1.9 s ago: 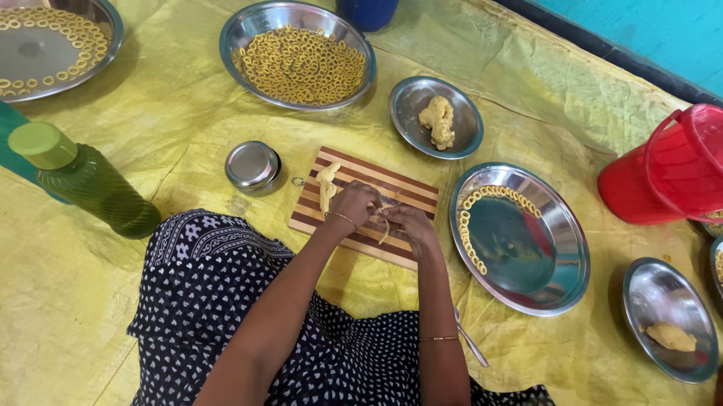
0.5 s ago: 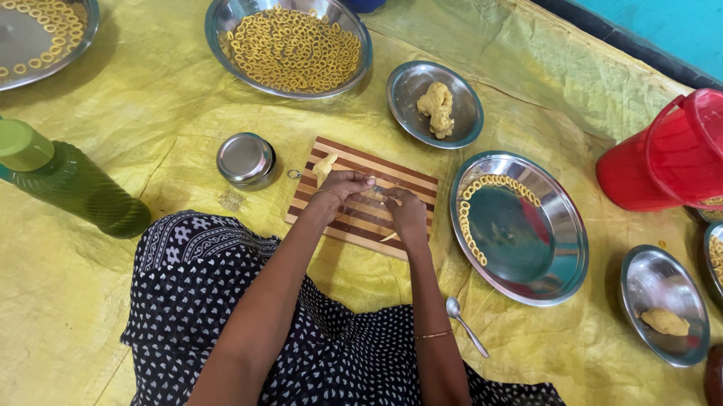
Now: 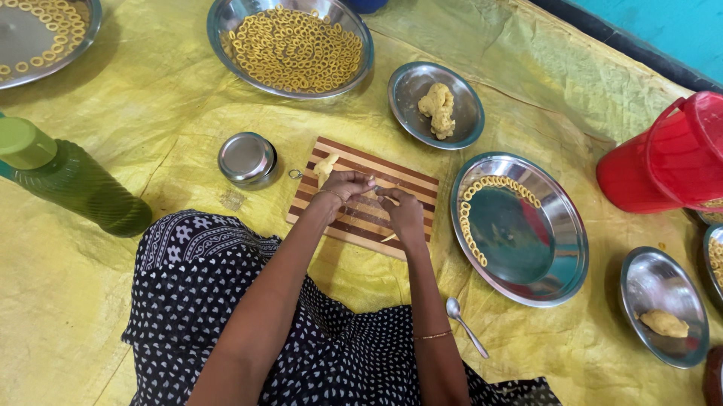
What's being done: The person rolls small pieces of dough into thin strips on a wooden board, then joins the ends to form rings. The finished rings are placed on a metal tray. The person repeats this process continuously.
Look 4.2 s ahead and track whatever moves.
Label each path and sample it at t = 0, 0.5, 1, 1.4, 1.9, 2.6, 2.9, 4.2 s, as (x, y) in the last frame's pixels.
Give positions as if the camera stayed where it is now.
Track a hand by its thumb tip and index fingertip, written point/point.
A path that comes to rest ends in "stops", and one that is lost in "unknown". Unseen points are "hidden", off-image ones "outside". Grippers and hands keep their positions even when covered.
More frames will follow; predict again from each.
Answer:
small dough ring: (372, 183) (375, 190) (380, 187) (381, 194) (433, 232) (485, 270) (483, 269) (492, 273)
left hand: (374, 184)/(370, 184) (376, 183)/(373, 191) (375, 183)/(372, 191) (380, 192)/(378, 190) (353, 183)/(352, 187) (351, 182)/(349, 186) (351, 183)/(348, 187) (345, 187)/(344, 191)
right hand: (380, 198)/(380, 192) (385, 193)/(380, 186) (390, 194)/(387, 188) (388, 196)/(386, 190) (497, 248)/(499, 248) (489, 268)/(494, 271) (488, 270)/(493, 271) (393, 228)/(401, 223)

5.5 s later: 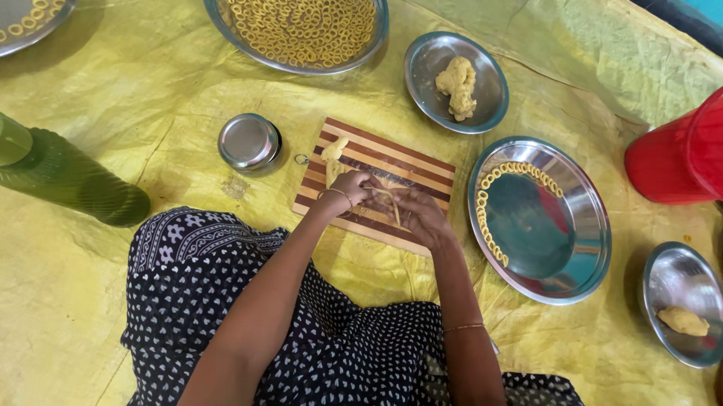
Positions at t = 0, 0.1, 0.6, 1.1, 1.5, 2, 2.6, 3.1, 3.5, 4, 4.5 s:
thin dough strip: (392, 198) (388, 198) (387, 211) (389, 210) (398, 212) (393, 205) (394, 193) (392, 216) (400, 194) (396, 206) (398, 212)
left hand: (373, 195)/(375, 189) (371, 194)/(373, 189) (368, 204)/(373, 203) (359, 183)/(364, 184) (359, 153)/(365, 150) (361, 149)/(367, 148) stops
right hand: (398, 199)/(393, 194) (398, 206)/(393, 198) (409, 215)/(406, 211) (437, 212)/(439, 214) (393, 189)/(413, 169) (386, 170)/(407, 155) (400, 141)/(419, 129) (371, 184)/(389, 168) (395, 142)/(414, 129) (379, 169)/(397, 153) (381, 179)/(399, 162)

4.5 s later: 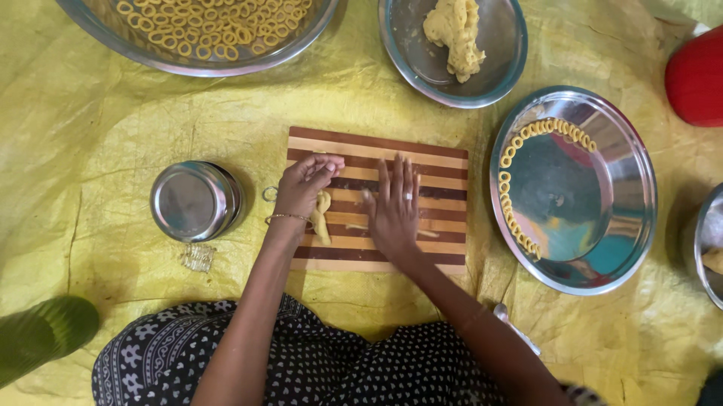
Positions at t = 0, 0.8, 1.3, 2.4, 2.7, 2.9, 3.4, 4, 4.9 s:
thin dough strip: (393, 230) (400, 224) (385, 225) (392, 196) (391, 193) (392, 201) (391, 208) (397, 218) (384, 212)
small dough ring: hidden hidden hidden hidden hidden hidden (378, 199) (382, 198) (360, 176)
left hand: (334, 164)/(340, 162) (334, 164)/(340, 163) (339, 169)/(347, 167) (374, 206)/(379, 210) (375, 209)/(377, 210) (369, 199)/(372, 196) (374, 201)/(379, 195) (379, 210)/(382, 197) (356, 180)/(362, 176)
right hand: (363, 191)/(384, 157) (351, 183)/(369, 150) (391, 231)/(389, 218) (405, 200)/(399, 190) (406, 200)/(402, 191) (400, 204)/(397, 194) (383, 210)/(385, 194) (389, 207)/(392, 191) (384, 209)/(378, 203)

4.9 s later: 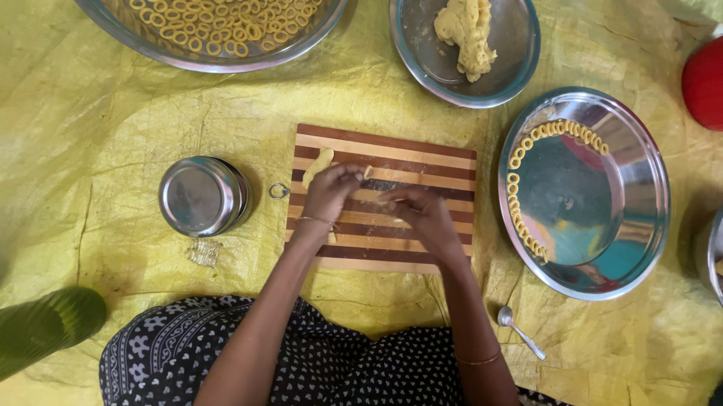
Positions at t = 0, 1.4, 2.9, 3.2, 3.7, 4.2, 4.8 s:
thin dough strip: (390, 210) (362, 218) stops
small dough ring: (367, 173) (363, 168) (503, 185) (556, 251) (551, 249) (552, 248) (541, 257)
left hand: (362, 177)/(369, 173) (362, 173)/(365, 164) (354, 175)/(352, 167) stops
right hand: (390, 206)/(384, 200) (370, 212)/(366, 198) (513, 186)/(510, 174) (563, 245)/(574, 249) (565, 250)/(560, 245) (559, 252)/(555, 241) (399, 216)/(393, 213)

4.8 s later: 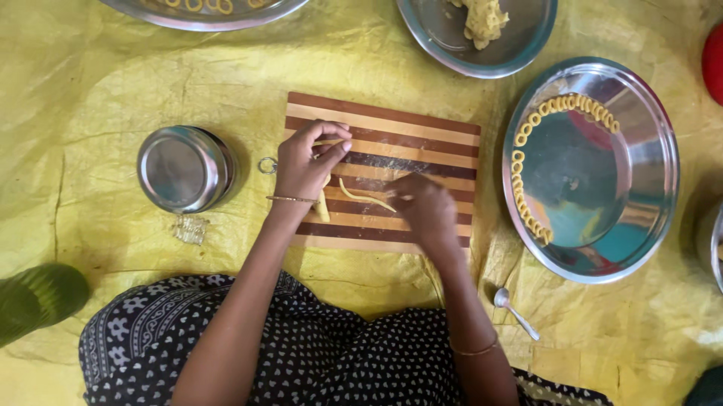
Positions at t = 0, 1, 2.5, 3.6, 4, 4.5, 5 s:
thin dough strip: (364, 198) (389, 170) (379, 178) (354, 198) stops
small dough ring: hidden hidden (383, 166) (349, 141) stops
left hand: (349, 144)/(345, 138) (369, 184)/(375, 182) (380, 176)/(387, 167) (351, 145)/(354, 139) (351, 146)/(353, 139) (354, 148)/(356, 138) (352, 139)/(361, 136)
right hand: (394, 190)/(388, 186) (413, 173)/(408, 161) (393, 178)/(384, 181) (366, 204)/(373, 183) stops

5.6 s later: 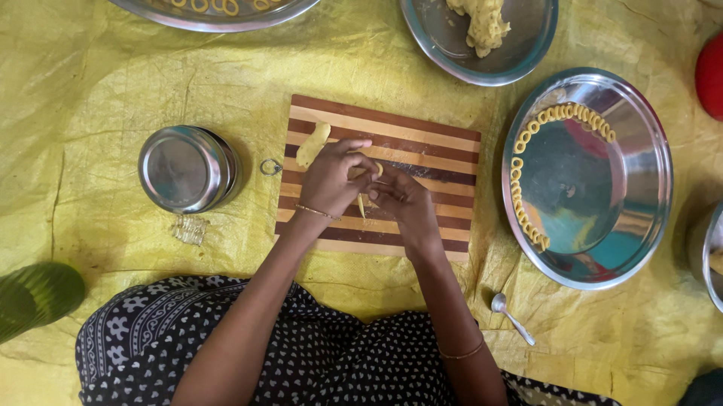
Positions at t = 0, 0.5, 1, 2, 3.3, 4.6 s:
small dough ring: (376, 169) (492, 214) (556, 238) (546, 249) stops
left hand: (373, 178)/(371, 174) (352, 151)/(354, 150) (350, 145)/(350, 141) stops
right hand: (370, 192)/(375, 165) (467, 169)/(463, 152) (563, 238)/(560, 230) (428, 188)/(427, 178) (398, 129)/(431, 98) (378, 148)/(406, 112)

